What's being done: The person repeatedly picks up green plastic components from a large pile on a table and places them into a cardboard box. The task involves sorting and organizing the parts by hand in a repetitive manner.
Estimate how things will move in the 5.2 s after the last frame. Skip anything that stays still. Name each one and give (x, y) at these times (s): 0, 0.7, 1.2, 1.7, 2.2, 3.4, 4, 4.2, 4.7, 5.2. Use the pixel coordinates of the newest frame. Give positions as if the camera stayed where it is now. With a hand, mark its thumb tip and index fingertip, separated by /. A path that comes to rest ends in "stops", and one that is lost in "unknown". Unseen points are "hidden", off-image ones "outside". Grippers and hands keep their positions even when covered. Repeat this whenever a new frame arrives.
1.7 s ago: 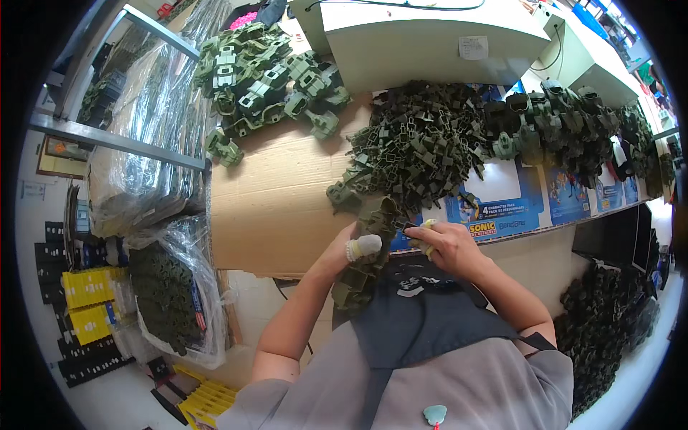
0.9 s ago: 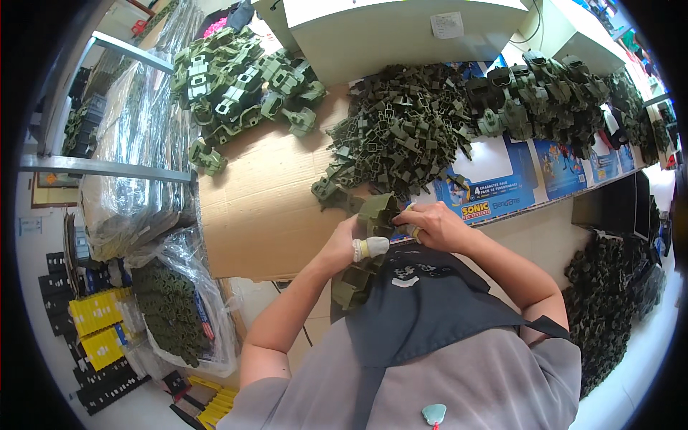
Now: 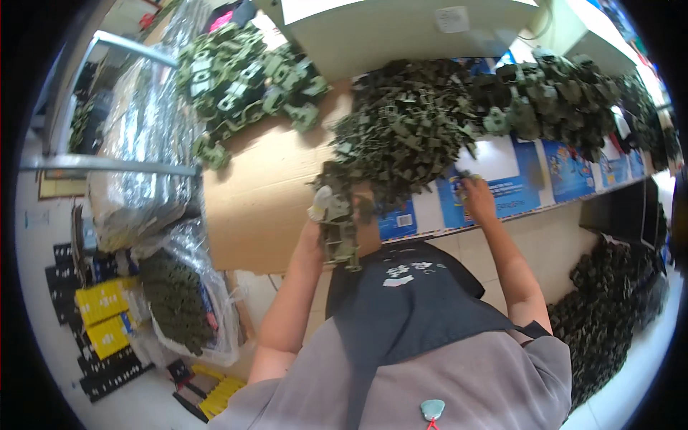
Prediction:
green plastic toy body half: (338, 218) (371, 239) (368, 246) (285, 238) (323, 224) (383, 261) (381, 254) (382, 258) (403, 214) (407, 249)
green plastic toy cover half: (332, 192) (332, 192) (332, 192) (338, 187) (316, 211) (386, 253) (380, 242) (379, 248) (397, 203) (412, 241)
small dark green plastic clip: (462, 180) (377, 260) (371, 266) hidden hidden hidden hidden hidden hidden hidden
left hand: (317, 195)/(344, 196) (372, 204)/(383, 201) (364, 222)/(373, 217) (266, 233)/(282, 224) (327, 220)/(313, 199) (386, 262)/(403, 230) (380, 260)/(377, 222) (379, 262)/(380, 227) (390, 241)/(363, 181) (402, 265)/(406, 210)
right hand: (469, 195)/(464, 182) (398, 263)/(391, 258) (400, 268)/(388, 268) (365, 213)/(351, 193) (356, 247)/(347, 210) (418, 260)/(404, 240) (397, 256)/(380, 214) (400, 260)/(371, 222) (416, 226)/(408, 169) (433, 258)/(407, 203)

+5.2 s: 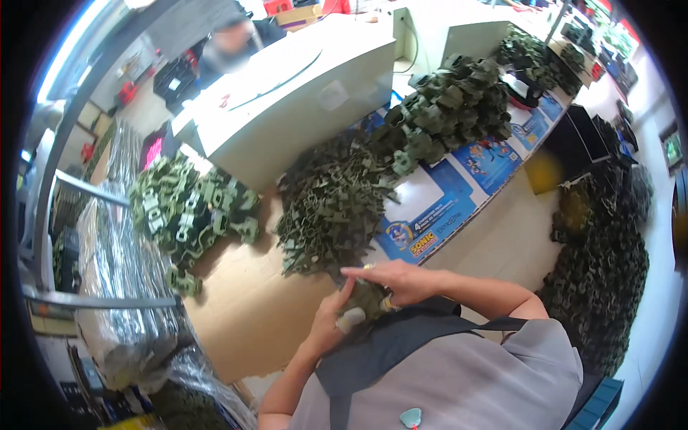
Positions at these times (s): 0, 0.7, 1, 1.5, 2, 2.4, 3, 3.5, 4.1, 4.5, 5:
green plastic toy body half: (363, 303) (354, 297) (364, 308) (520, 180) (507, 95) (496, 98) hidden hidden hidden hidden hidden
green plastic toy cover half: (363, 296) (354, 289) (367, 300) (519, 176) (506, 92) (493, 95) hidden hidden hidden hidden hidden
green plastic toy body half: (184, 282) (184, 282) (184, 282) (184, 282) (184, 282) (184, 282) (184, 282) (174, 273) (251, 338) (287, 312) (243, 340)
green plastic toy cover half: hidden hidden hidden hidden hidden hidden hidden hidden (252, 331) (282, 303) (294, 294)
left hand: (366, 317)/(351, 274) (338, 318)/(309, 263) (338, 325)/(319, 269) (370, 255)/(347, 216) (341, 279)/(322, 260) (336, 326)/(320, 322) (227, 324)/(214, 318) (206, 266)/(184, 278) (262, 361)/(261, 337) (316, 331)/(273, 303) (243, 354)/(248, 332)
right hand: (389, 301)/(344, 269) (403, 291)/(384, 259) (395, 312)/(388, 279) (536, 206)/(537, 196) (512, 100)/(518, 99) (504, 101)/(508, 102) (464, 181)/(456, 171) (380, 274)/(374, 264) (293, 321)/(266, 300) (317, 328)/(308, 289) (320, 306)/(308, 280)

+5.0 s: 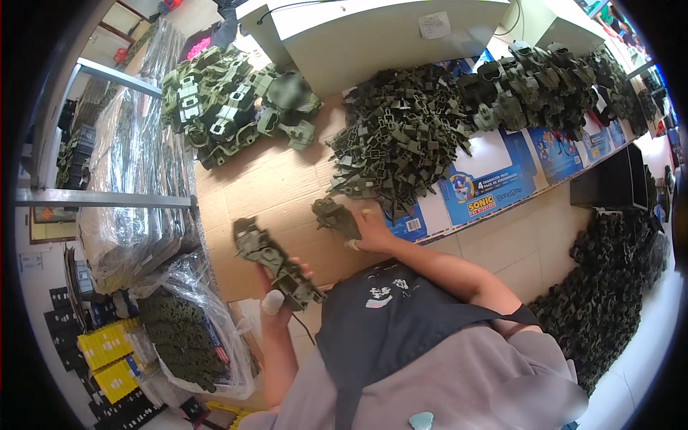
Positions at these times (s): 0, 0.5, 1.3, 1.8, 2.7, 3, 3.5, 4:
green plastic toy body half: (277, 264) (319, 251) (333, 267) (344, 264) (319, 213) (346, 240) (362, 247) (362, 245)
green plastic toy cover half: (338, 218) (322, 216) stops
small dark green plastic clip: hidden (406, 199) (370, 230) (373, 236) hidden hidden hidden hidden
small dark green plastic clip: hidden hidden hidden hidden (471, 155) (380, 248) (384, 265) (383, 266)
left hand: (266, 279)/(276, 253) (304, 233)/(329, 227) (355, 256)/(355, 225) (364, 266)/(363, 233) (297, 200)/(322, 192) (340, 207)/(362, 211) (365, 214)/(374, 204) (365, 217)/(370, 206)
right hand: (356, 238)/(350, 207) (411, 209)/(409, 199) (395, 242)/(373, 230) (395, 245)/(375, 238) (471, 166)/(467, 154) (414, 250)/(396, 242) (405, 265)/(388, 263) (402, 268)/(387, 266)

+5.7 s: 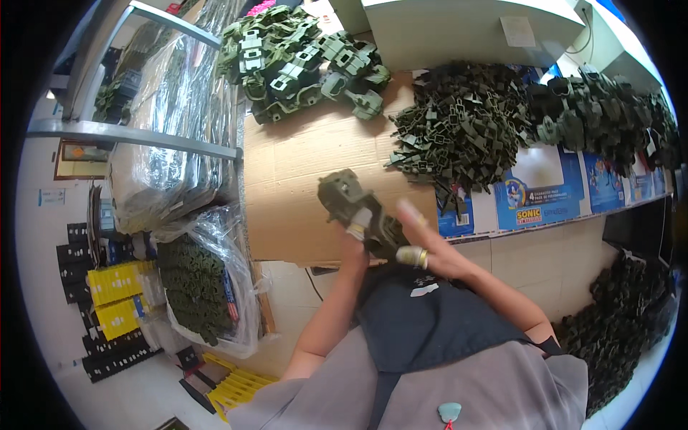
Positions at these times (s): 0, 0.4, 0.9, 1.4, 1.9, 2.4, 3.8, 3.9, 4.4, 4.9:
green plastic toy body half: (365, 220) (415, 226) (425, 265) (433, 246) (424, 253) (445, 214) (637, 111) (623, 96) hidden hidden
green plastic toy cover half: (361, 210) (416, 219) (429, 258) (433, 238) (424, 244) (446, 201) (634, 106) (619, 92) hidden hidden
left hand: (363, 211)/(356, 196) (417, 254)/(418, 218) (424, 267)/(449, 234) (407, 263)/(403, 219) (416, 263)/(418, 226) (434, 235)/(418, 180) (344, 222)/(325, 191) (317, 244)/(301, 213) (309, 291)/(289, 270) (286, 345)/(272, 329)
right hand: (402, 254)/(403, 207) (450, 247)/(442, 210) (455, 265)/(448, 244) (460, 253)/(459, 213) (443, 254)/(412, 211) (455, 224)/(463, 175) (631, 114)/(645, 115) (625, 110)/(638, 107) (621, 107)/(632, 90) (377, 271)/(366, 254)

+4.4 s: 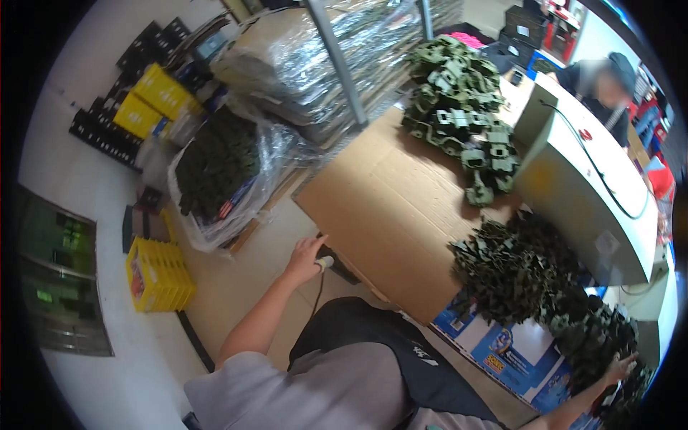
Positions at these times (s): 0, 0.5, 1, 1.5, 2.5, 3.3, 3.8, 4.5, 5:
row of green plastic shells: hidden (223, 170) (223, 170) (223, 170) (225, 170) (220, 167) (213, 135) (378, 193) (425, 170)
left hand: (317, 265)/(321, 237) (247, 278)/(250, 257) (195, 263)/(197, 246) (183, 236)/(184, 223) (219, 166)/(219, 159) (211, 167)/(212, 158) (197, 131)/(198, 121) (350, 167)/(352, 148) (381, 148)/(376, 125)
right hand: (618, 352)/(635, 348) (377, 300)/(381, 282) (260, 250)/(256, 238) (222, 180)/(221, 179) (237, 190)/(243, 190) (233, 188)/(239, 186) (222, 164)/(234, 159) (422, 247)/(430, 245) (480, 215)/(483, 216)

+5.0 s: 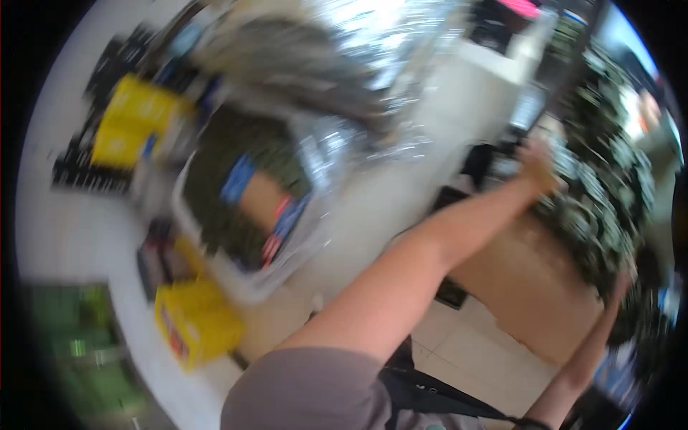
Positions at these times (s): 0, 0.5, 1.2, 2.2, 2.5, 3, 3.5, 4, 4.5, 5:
row of green plastic shells: (586, 210) hidden hidden (593, 197) (593, 197) (593, 197) (593, 197) hidden hidden hidden
row of green plastic shells: (237, 230) (237, 230) (248, 228) (259, 174) (449, 228) (579, 227) (571, 224) hidden hidden hidden
green plastic shell piece: hidden (229, 245) (229, 245) (229, 245) (229, 245) (229, 245) (229, 245) (229, 245) (228, 244) (210, 228)
left hand: (549, 181)/(538, 144) (242, 238)/(233, 226) (234, 220)/(228, 211) (223, 168)/(217, 152) (372, 177)/(358, 133) (560, 172)/(542, 130) (381, 185)/(367, 157) (240, 260)/(231, 258) (214, 242)/(208, 235) (226, 249)/(226, 245)
right hand: (621, 258)/(618, 254) (282, 240)/(284, 229) (269, 254)/(279, 250) (281, 223)/(312, 208) (454, 327)/(502, 320) (622, 265)/(622, 259) (617, 248)/(625, 239) (262, 243)/(257, 239) (239, 257)/(251, 247) (219, 239)/(228, 233)

